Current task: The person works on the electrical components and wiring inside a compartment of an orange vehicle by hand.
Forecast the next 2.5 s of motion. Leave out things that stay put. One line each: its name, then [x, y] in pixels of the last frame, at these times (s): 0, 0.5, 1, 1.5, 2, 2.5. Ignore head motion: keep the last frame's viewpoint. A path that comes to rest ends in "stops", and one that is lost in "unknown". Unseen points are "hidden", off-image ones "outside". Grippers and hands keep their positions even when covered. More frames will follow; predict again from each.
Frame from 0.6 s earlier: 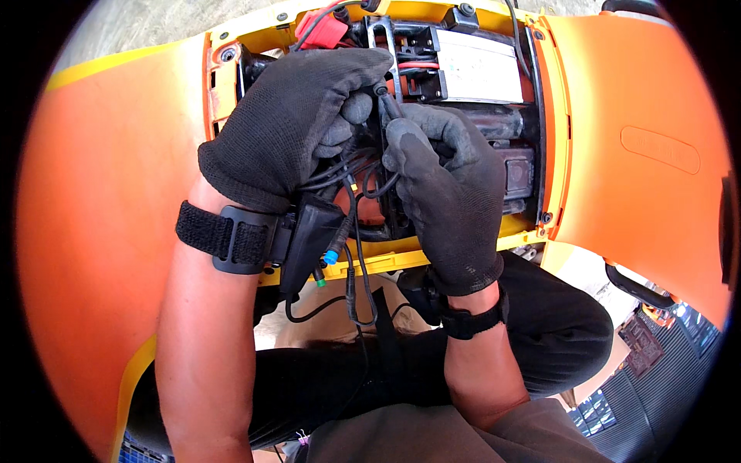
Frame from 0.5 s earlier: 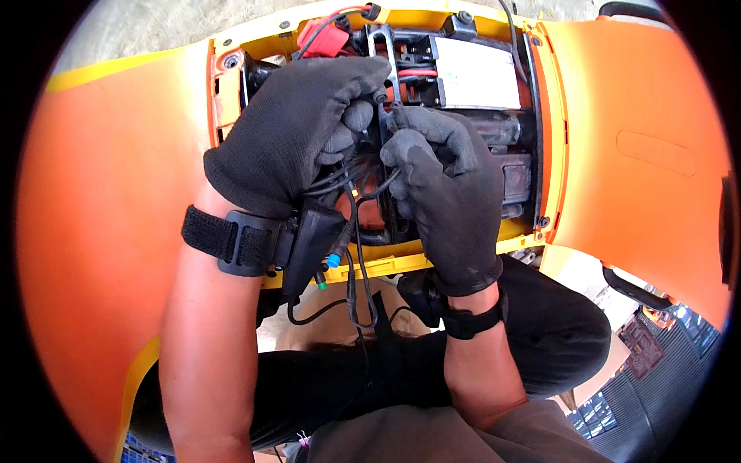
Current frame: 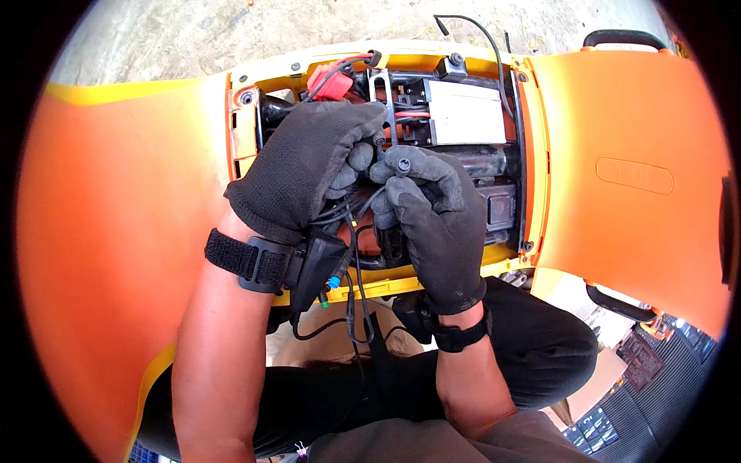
black cable with round socket connector: [403, 167] [402, 169] [399, 171] [387, 158] [394, 164] [396, 164]

